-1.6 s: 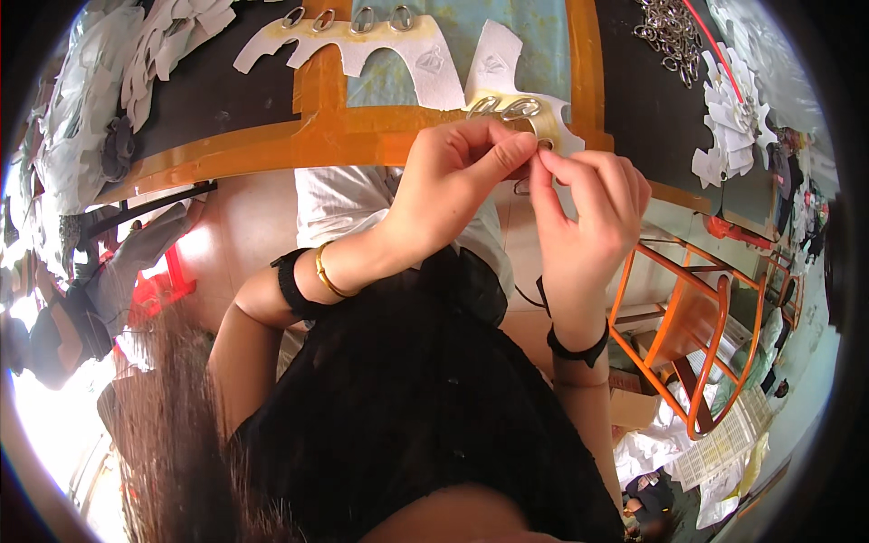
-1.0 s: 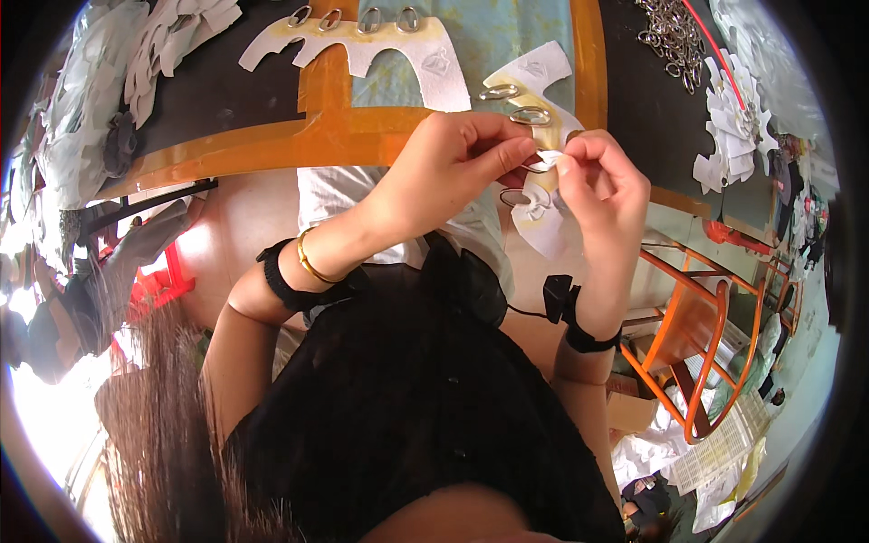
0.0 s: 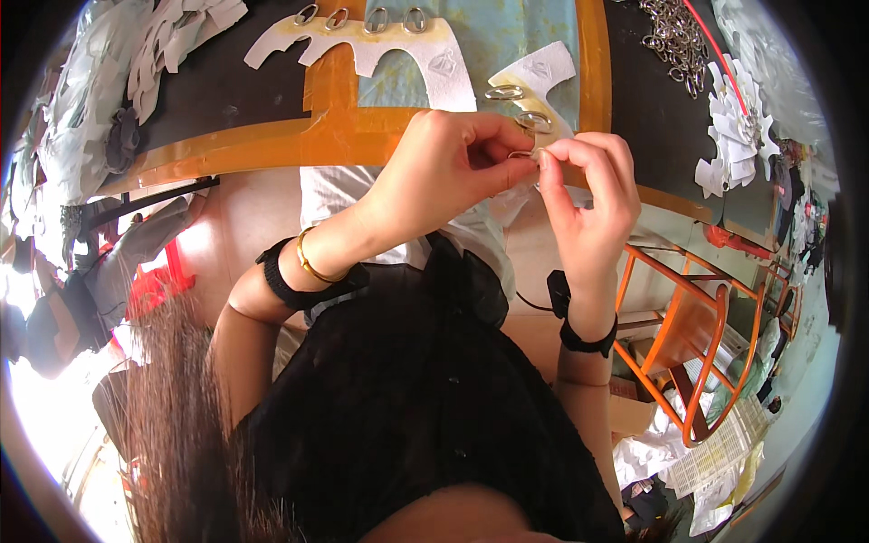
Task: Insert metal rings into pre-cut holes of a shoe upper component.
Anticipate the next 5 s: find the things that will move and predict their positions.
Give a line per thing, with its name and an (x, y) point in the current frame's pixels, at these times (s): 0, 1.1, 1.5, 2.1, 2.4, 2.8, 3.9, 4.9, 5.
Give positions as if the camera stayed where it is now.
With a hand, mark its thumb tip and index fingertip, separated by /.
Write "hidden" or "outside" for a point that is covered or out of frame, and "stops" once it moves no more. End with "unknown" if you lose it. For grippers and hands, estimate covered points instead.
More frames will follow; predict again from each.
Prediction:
white shoe upper piece with metal rings: (543, 125) (540, 125) (542, 144) (553, 163) (553, 166) (565, 150) (558, 108) stops
left hand: (521, 168)/(521, 154) (515, 178)/(517, 160) (506, 161)/(504, 145) (510, 161)/(512, 151) (520, 173)/(535, 144) (549, 158)/(545, 156) (549, 141)/(537, 142) (551, 142)/(528, 144) (550, 149)/(520, 150)
right hand: (545, 158)/(559, 155) (552, 169)/(540, 124) (540, 157)/(546, 139) (539, 166)/(538, 149) (544, 181)/(542, 158) (582, 148)/(574, 115) (572, 150)/(593, 147) (572, 142)/(585, 128) (567, 142)/(579, 136)

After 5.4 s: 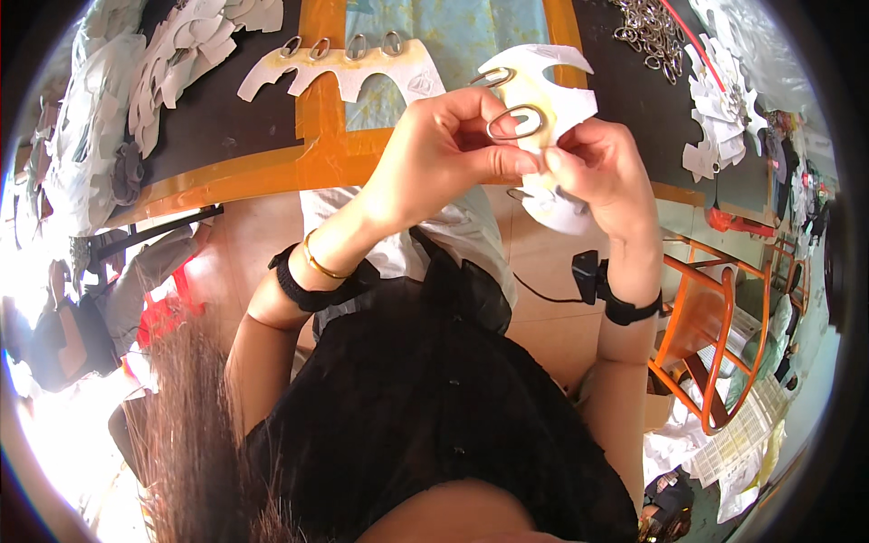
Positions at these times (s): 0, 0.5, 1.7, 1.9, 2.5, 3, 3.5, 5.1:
white shoe upper piece with metal rings: (546, 133) (538, 135) (530, 65) (546, 71) (532, 45) outside hidden hidden
left hand: (526, 155)/(505, 134) (525, 145)/(509, 134) (544, 104)/(528, 111) (544, 92)/(527, 87) (539, 83)/(516, 72) outside unknown
right hand: (547, 158)/(540, 156) (544, 148)/(547, 139) (559, 109)/(578, 105) (561, 116)/(560, 115) (550, 89)/(557, 93) outside unknown

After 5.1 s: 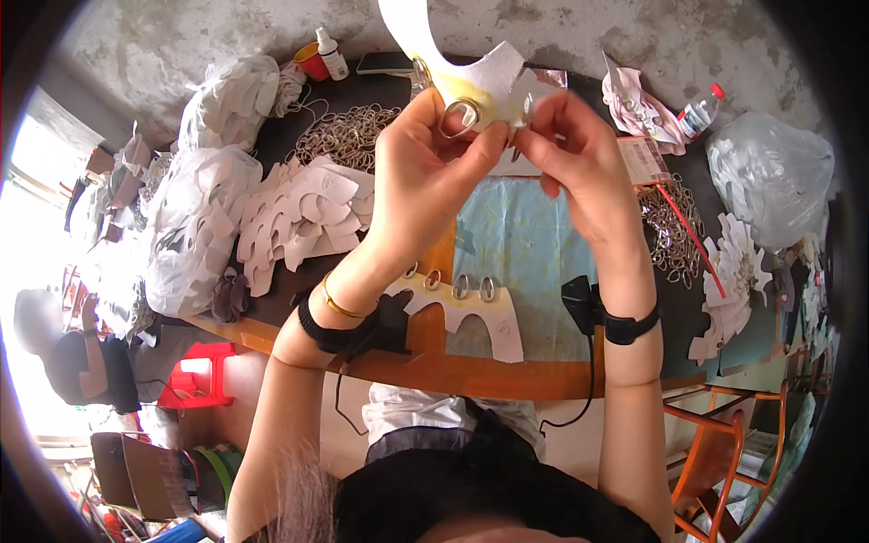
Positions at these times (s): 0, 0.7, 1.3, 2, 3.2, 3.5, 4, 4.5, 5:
white shoe upper piece with metal rings: (489, 95) (526, 119) (469, 87) (480, 100) (480, 90) (476, 99) (497, 107) (503, 102) (495, 101)
left hand: (498, 126)/(489, 114) (487, 137)/(517, 150) (490, 122)/(498, 111) (517, 145)/(513, 111) (509, 131)/(513, 117) (508, 137)/(509, 115) (497, 118)/(501, 119) (505, 130)/(512, 116) (496, 116)/(491, 111)
right hand: (524, 135)/(519, 130) (514, 157)/(509, 151) (527, 129)/(541, 121) (536, 135)/(543, 129) (533, 134)/(550, 123) (535, 137)/(550, 131) (537, 112)/(562, 99) (528, 142)/(531, 140) (558, 114)/(573, 106)

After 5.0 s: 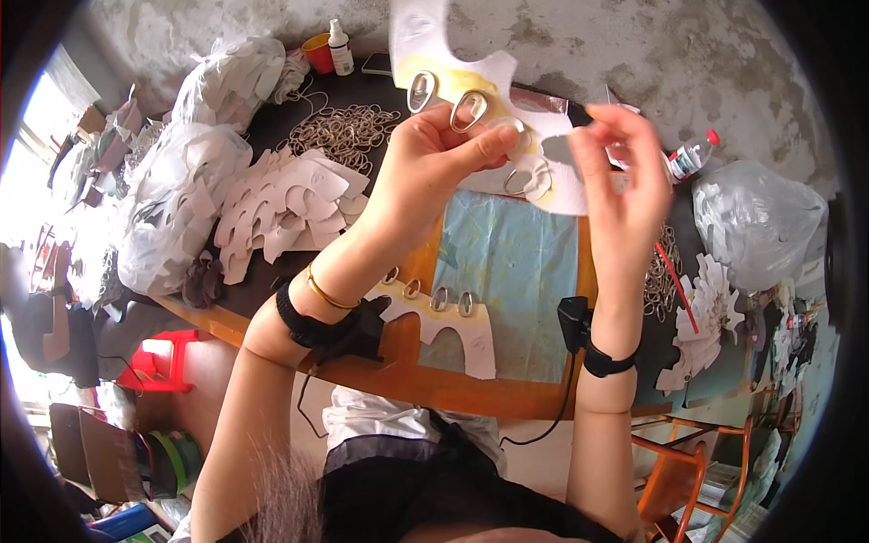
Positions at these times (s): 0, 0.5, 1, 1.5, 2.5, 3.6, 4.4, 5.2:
white shoe upper piece with metal rings: (505, 119) (522, 125) (524, 137) (513, 152) (534, 144) (506, 120) (490, 113) (511, 146)
left hand: (504, 134)/(499, 128) (522, 163)/(513, 150) (516, 162)/(507, 137) (502, 169)/(513, 135) (489, 127)/(514, 128) (511, 143)/(507, 118) (507, 139)/(514, 125) (502, 159)/(531, 145)
right hand: (566, 141)/(580, 135) (541, 152)/(556, 152) (538, 142)/(548, 139) (530, 149)/(497, 161) (539, 147)/(519, 141) (530, 158)/(544, 149) (522, 148)/(538, 147) (526, 169)/(499, 162)

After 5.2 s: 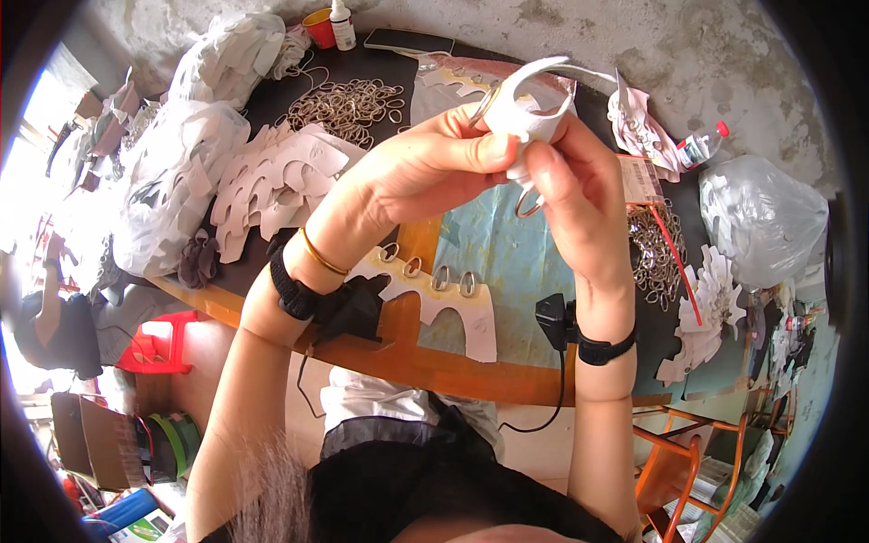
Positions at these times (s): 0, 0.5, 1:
white shoe upper piece with metal rings: (527, 119) (528, 104) (544, 105)
left hand: (517, 132)/(547, 120) (518, 132)/(541, 110) (522, 109)/(539, 130)
right hand: (543, 144)/(512, 136) (550, 132)/(521, 132) (582, 125)/(541, 128)

